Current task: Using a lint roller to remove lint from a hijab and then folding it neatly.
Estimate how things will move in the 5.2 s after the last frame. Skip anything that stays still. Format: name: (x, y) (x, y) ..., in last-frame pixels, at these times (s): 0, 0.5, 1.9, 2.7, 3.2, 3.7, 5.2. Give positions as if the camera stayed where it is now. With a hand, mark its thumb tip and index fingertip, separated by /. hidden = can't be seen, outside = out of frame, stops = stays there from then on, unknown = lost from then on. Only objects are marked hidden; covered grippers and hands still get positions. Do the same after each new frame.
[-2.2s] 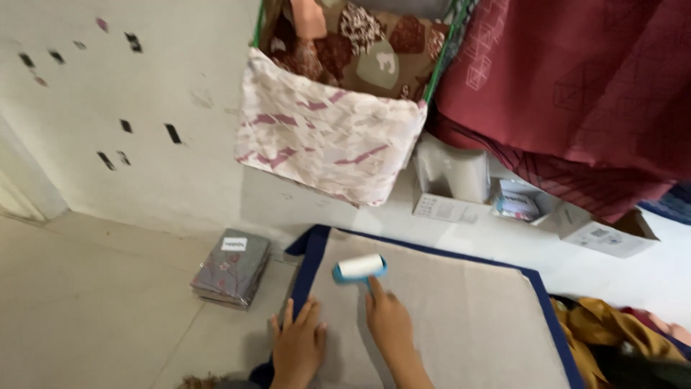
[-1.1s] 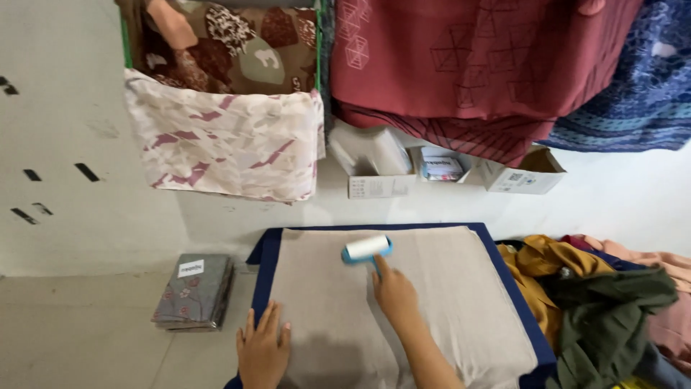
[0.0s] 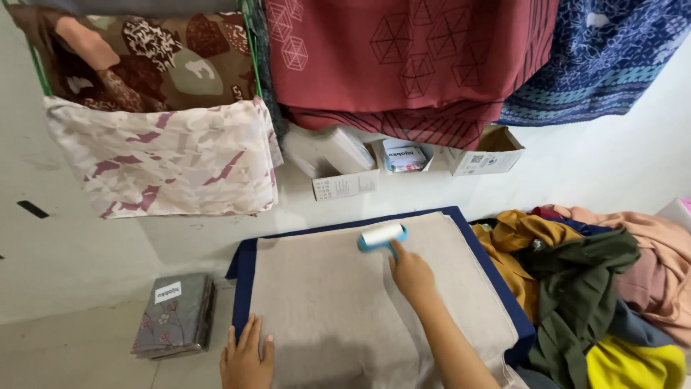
blue lint roller with white roll: (384, 240) (462, 334) (463, 255) (514, 338) (520, 153) (519, 157) (516, 165)
beige hijab: (367, 308) (367, 308) (367, 308) (367, 308) (367, 308) (367, 308) (397, 362)
right hand: (393, 261)/(396, 244) (479, 373)/(477, 342) (472, 277)/(476, 258) (536, 383)/(535, 351) (537, 177)/(537, 157) (543, 148)/(538, 151) (518, 361)/(518, 353)

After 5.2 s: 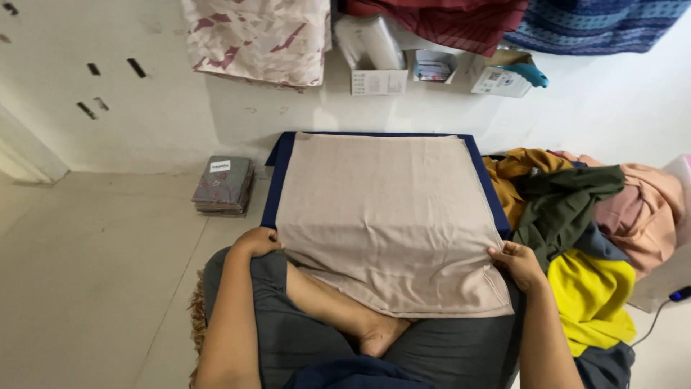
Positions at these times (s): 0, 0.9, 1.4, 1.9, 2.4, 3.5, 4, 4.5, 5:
beige hijab: (387, 221) (391, 224) (384, 179) (368, 171) (369, 183) (379, 203) (382, 222) (378, 221) (382, 200)
left hand: (287, 246)/(278, 245) (264, 221)/(265, 218) (258, 95)/(257, 93) (282, 124)/(280, 126) (292, 135)/(286, 129) (258, 207)/(256, 218) (283, 232)/(269, 238) (270, 234)/(262, 244) (258, 182)/(254, 188)
right hand: (489, 251)/(492, 247) (523, 241)/(524, 222) (540, 111)/(539, 104) (473, 127)/(476, 120) (458, 140)/(465, 136) (500, 220)/(504, 227) (487, 245)/(495, 240) (495, 236)/(501, 232) (530, 60)/(549, 49)

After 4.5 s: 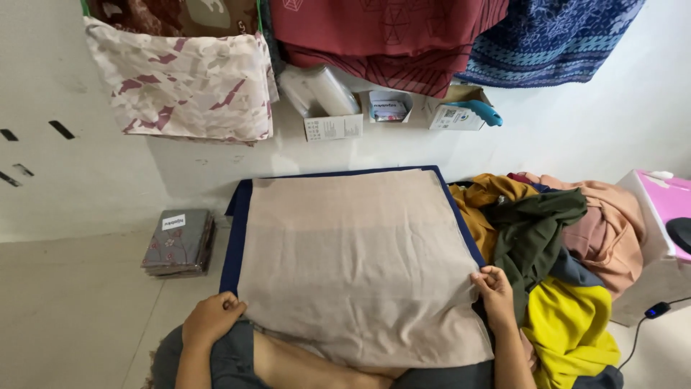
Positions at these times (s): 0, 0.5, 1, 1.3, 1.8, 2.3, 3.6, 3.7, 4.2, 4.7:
blue lint roller with white roll: (479, 109) (479, 109) (495, 89) (393, 221) (250, 228) (333, 289) (360, 257) (342, 226) (328, 204) (381, 259)
beige hijab: (358, 268) (350, 236) stops
left hand: (243, 304)/(235, 316) (225, 247)/(222, 252) (205, 257)/(205, 262) (216, 244)/(214, 248) (221, 249)/(223, 253) (245, 241)/(239, 232) (267, 254)/(255, 235) (267, 255)/(253, 236) (265, 256)/(251, 240) (265, 261)/(253, 242)
right hand: (478, 275)/(483, 270) (490, 109)/(506, 98) (491, 137)/(517, 112) (401, 251)/(408, 246) (262, 239)/(264, 225) (350, 304)/(349, 278) (368, 278)/(370, 255) (348, 246)/(351, 228) (333, 221)/(336, 204) (390, 285)/(392, 261)

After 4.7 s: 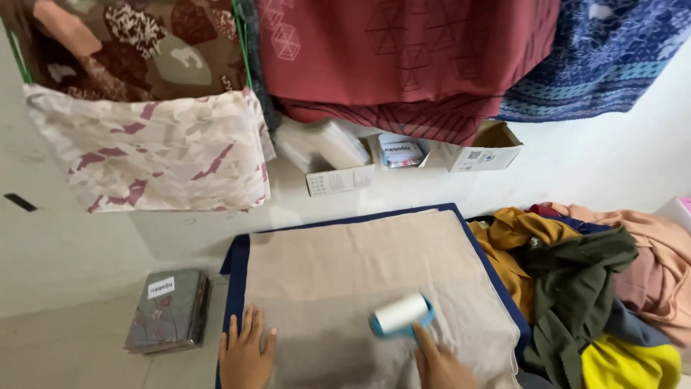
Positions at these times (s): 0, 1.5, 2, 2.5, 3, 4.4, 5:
blue lint roller with white roll: (405, 320) (400, 218) (471, 338) (441, 228) (474, 272) (517, 158) (517, 158)
beige hijab: (373, 303) (373, 303) (373, 303) (373, 303) (373, 303) (373, 303) (390, 339)
left hand: (274, 334)/(259, 311) (269, 335)/(255, 315) (272, 340)/(258, 317) (267, 336)/(253, 318) (270, 336)/(256, 316) (269, 340)/(263, 328) (254, 371)/(261, 383)
right hand: (420, 354)/(420, 324) (406, 234)/(410, 218) (488, 375)/(487, 342) (449, 245)/(454, 231) (488, 301)/(488, 275) (535, 257)/(530, 258) (522, 327)/(524, 330)

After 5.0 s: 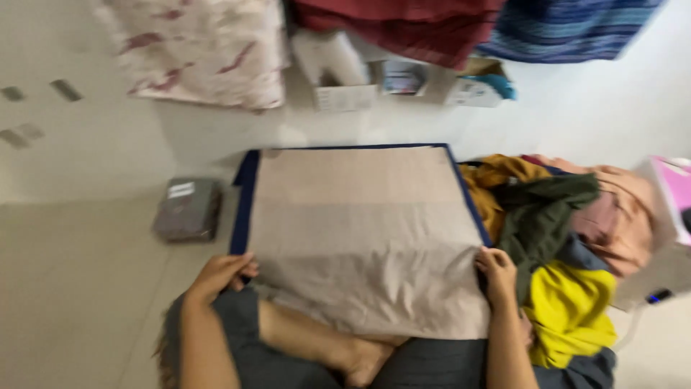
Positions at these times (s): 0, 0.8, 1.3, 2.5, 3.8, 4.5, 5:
blue lint roller with white roll: (494, 83) (494, 83) (494, 83) (494, 83) (494, 83) (494, 83) (517, 53)
beige hijab: (365, 240) (373, 252) (376, 261) (351, 206) (363, 207) (357, 202) (357, 202)
left hand: (246, 254)/(251, 267) (268, 286)/(261, 279) (252, 284)/(255, 283) (260, 154)/(256, 160) (332, 224)/(326, 201) (218, 236)/(216, 228) (230, 241)/(226, 235)
right hand: (483, 248)/(485, 252) (476, 268)/(479, 266) (502, 277)/(502, 276) (448, 150)/(451, 151) (377, 220)/(379, 196) (523, 97)/(533, 90) (516, 96)/(533, 69)

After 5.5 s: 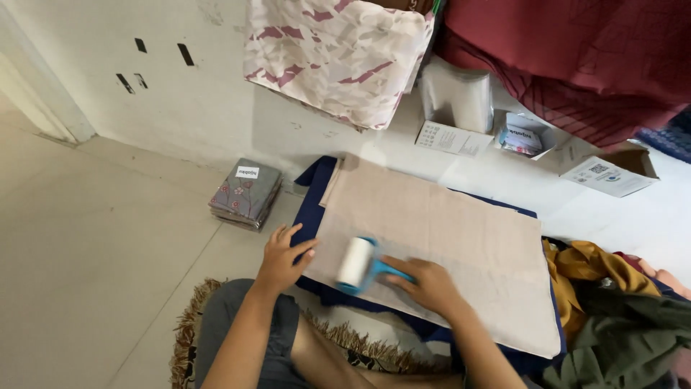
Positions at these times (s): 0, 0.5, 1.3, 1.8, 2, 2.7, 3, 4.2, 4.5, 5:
blue lint roller with white roll: (364, 267) (420, 275) (436, 268) (343, 188) (370, 222) (392, 196) (398, 214) (445, 276) (471, 318) (479, 210)
left hand: (311, 251)/(317, 242) (306, 256)/(315, 244) (330, 246)/(324, 224) (332, 242)/(326, 220) (334, 241)/(326, 220) (333, 246)/(324, 224) (333, 248)/(324, 226) (328, 252)/(320, 227) (326, 253)/(319, 228) (322, 254)/(315, 231)
right hand: (390, 278)/(383, 260) (447, 284)/(436, 267) (463, 287)/(459, 265) (353, 206)/(359, 187) (379, 245)/(385, 226) (389, 215)/(403, 203) (397, 235)/(411, 222) (444, 310)/(460, 291) (470, 352)/(489, 333) (476, 225)/(488, 218)

